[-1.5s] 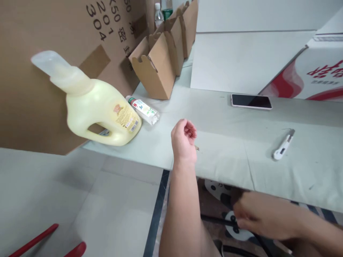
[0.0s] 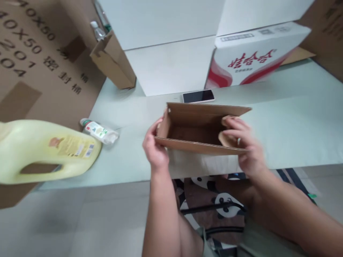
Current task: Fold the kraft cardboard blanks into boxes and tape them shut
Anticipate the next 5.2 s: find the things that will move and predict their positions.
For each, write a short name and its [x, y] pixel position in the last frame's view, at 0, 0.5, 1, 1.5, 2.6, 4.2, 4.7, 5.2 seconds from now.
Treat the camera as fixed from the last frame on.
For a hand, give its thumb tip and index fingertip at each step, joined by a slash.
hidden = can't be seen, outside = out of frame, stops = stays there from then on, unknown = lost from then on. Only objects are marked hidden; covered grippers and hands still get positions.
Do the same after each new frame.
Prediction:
small kraft cardboard box: [199, 130] [217, 135] [247, 157] [230, 151] [239, 156] [192, 136] [227, 134] [234, 144]
left hand: [147, 133]/[161, 123] [156, 152]/[178, 142] [210, 193]/[202, 173] [202, 172]/[183, 154] [206, 167]/[202, 158] [161, 170]/[152, 153] [216, 157]/[209, 149] [240, 175]/[236, 159]

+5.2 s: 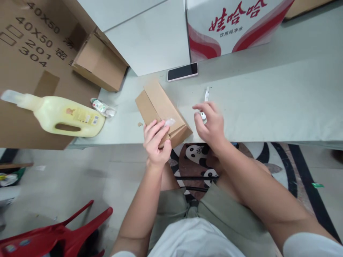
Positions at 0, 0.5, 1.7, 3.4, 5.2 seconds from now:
small kraft cardboard box: [162, 113] [165, 112] [168, 111] [170, 110] [192, 140]
white utility knife: [205, 104] [209, 103] [198, 149] [215, 107] [215, 107]
left hand: [169, 138]/[171, 127] [177, 135]/[168, 121] [190, 138]/[182, 131] [153, 138]/[146, 129] unknown
right hand: [195, 114]/[189, 108] [211, 113]/[206, 108] [194, 152]/[189, 155] [189, 130]/[186, 121] [213, 105]/[213, 106]

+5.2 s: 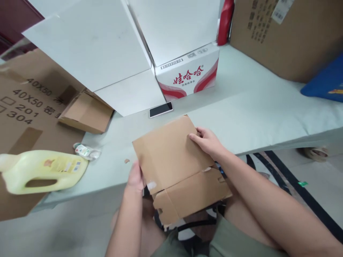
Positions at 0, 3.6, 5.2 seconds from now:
small kraft cardboard box: [86, 114] [86, 114] [179, 137]
right hand: [187, 135]/[188, 135] [159, 175]/[167, 174] unknown

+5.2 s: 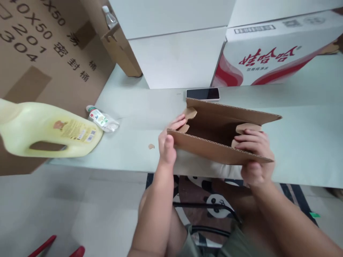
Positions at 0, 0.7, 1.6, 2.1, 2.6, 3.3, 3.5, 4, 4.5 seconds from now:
small kraft cardboard box: [221, 134] [245, 128] [227, 140] [198, 127] [227, 112] [210, 139] [209, 140] [208, 143] [230, 155]
white utility knife: [243, 135] [243, 135] [243, 135] [243, 135] [243, 135] [243, 135] [243, 132] [271, 120] [276, 162]
left hand: [164, 135]/[184, 123] [182, 140]/[174, 129] [178, 143]/[182, 132] [150, 135]/[156, 127] unknown

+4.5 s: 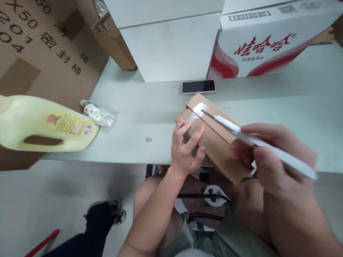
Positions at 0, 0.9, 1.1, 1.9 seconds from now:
small kraft cardboard box: [214, 136] [213, 135] [216, 136] [207, 125]
white utility knife: [260, 144] [242, 144] [278, 144] hidden
left hand: [204, 148]/[205, 128] [205, 145]/[205, 129] [203, 146]/[203, 130] [171, 122]/[172, 118]
right hand: [251, 144]/[238, 135] [238, 141]/[226, 135] [300, 160]/[290, 136] [240, 120]/[231, 126]

